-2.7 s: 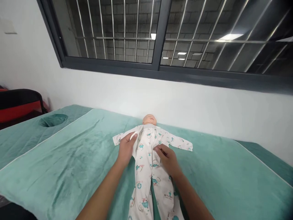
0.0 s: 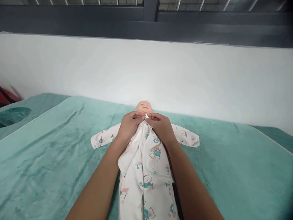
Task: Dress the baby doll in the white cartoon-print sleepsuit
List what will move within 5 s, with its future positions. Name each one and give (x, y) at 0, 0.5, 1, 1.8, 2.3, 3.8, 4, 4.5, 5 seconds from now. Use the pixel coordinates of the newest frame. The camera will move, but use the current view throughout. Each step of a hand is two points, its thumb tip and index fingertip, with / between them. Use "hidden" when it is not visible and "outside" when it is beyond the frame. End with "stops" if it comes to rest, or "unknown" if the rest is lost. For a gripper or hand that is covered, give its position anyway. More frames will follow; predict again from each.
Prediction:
left hand: (147, 117)/(145, 116) (149, 117)/(147, 115) (146, 120)/(146, 113) (144, 118)/(146, 118) (147, 132)/(147, 134) (148, 124)/(146, 127) (149, 124)/(146, 127) (150, 126)/(146, 131) (145, 126)/(146, 122)
right hand: (147, 119)/(146, 117) (148, 120)/(143, 119) (146, 123)/(144, 116) (148, 120)/(151, 121) (150, 140)/(156, 141) (150, 124)/(152, 132) (152, 122)/(154, 132) (147, 130)/(149, 128) (147, 132)/(150, 127)

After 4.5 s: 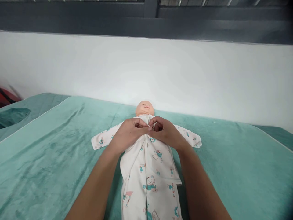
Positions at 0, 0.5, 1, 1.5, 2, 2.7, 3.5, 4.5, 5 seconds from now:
left hand: (152, 127)/(148, 132) (146, 127)/(147, 123) (148, 131)/(148, 126) (144, 117)/(147, 115) (147, 119)/(147, 123) (148, 120)/(146, 116) (147, 120)/(146, 117) (145, 120)/(149, 119) (146, 121)/(146, 123)
right hand: (148, 131)/(151, 129) (149, 133)/(151, 128) (150, 130)/(150, 127) (153, 119)/(152, 119) (151, 120)/(148, 118) (152, 122)/(149, 119) (151, 121)/(148, 119) (154, 122)/(149, 122) (155, 122)/(150, 122)

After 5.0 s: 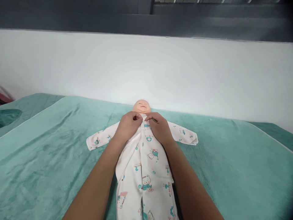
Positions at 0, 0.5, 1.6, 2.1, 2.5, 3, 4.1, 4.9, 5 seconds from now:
white cartoon-print sleepsuit: (143, 168) (144, 168) (144, 168) (144, 168) (144, 168) (143, 173) (140, 178) (143, 178) (143, 179)
left hand: (142, 119)/(142, 122) (141, 119)/(143, 122) (142, 115)/(145, 115) (141, 116)/(145, 114) (139, 114)/(141, 116) (138, 123)/(136, 130) (144, 149)/(141, 151) (144, 145)/(141, 148) (143, 144)/(141, 149)
right hand: (152, 120)/(146, 121) (151, 121)/(145, 122) (152, 119)/(144, 115) (153, 119)/(147, 117) (151, 118)/(142, 118) (140, 127)/(151, 139) (152, 152)/(147, 151) (146, 145)/(149, 153) (146, 144)/(149, 154)

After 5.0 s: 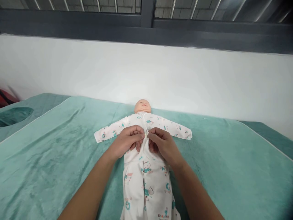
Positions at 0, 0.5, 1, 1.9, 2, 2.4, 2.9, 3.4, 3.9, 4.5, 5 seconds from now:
white cartoon-print sleepsuit: (145, 161) (145, 161) (145, 161) (145, 161) (145, 161) (145, 160) (145, 165) (148, 173) (146, 165) (144, 158) (145, 158)
left hand: (145, 134)/(143, 138) (147, 134)/(143, 142) (144, 133)/(140, 141) (142, 133)/(142, 140) (142, 133)/(142, 140) (140, 133)/(139, 134) (138, 163)/(138, 156) (140, 170)/(142, 162) (118, 156)/(121, 151) (101, 130)/(102, 124) (96, 131)/(96, 127)
right hand: (148, 134)/(150, 142) (149, 132)/(149, 142) (145, 141)/(147, 140) (146, 136)/(146, 135) (147, 136)/(147, 134) (147, 135)/(151, 139) (154, 158)/(151, 162) (159, 174)/(153, 174) (177, 155)/(178, 162) (187, 126)/(187, 127) (191, 129)/(193, 129)

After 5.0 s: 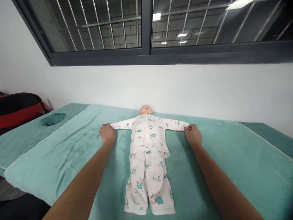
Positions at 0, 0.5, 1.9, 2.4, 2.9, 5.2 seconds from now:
left hand: (110, 128)/(109, 126) (115, 158)/(117, 152) outside/(133, 213) (138, 166)/(133, 151) (134, 170)/(129, 154) unknown
right hand: (185, 127)/(187, 127) (165, 167)/(169, 173) outside (151, 167)/(154, 157) (152, 184)/(156, 165) (156, 205)/(153, 211)

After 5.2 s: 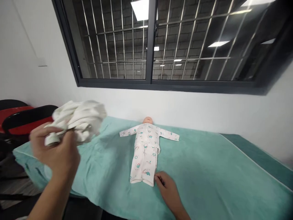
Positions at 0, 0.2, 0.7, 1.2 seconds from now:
crumpled white clothes bundle: (79, 121) (156, 116) (187, 165) (175, 151)
left hand: (67, 134)/(53, 131) (144, 119)/(142, 117) (164, 147)/(168, 143) unknown
right hand: (156, 176)/(154, 182) (165, 173)/(165, 184) (183, 179)/(179, 186) (145, 123)/(146, 123)

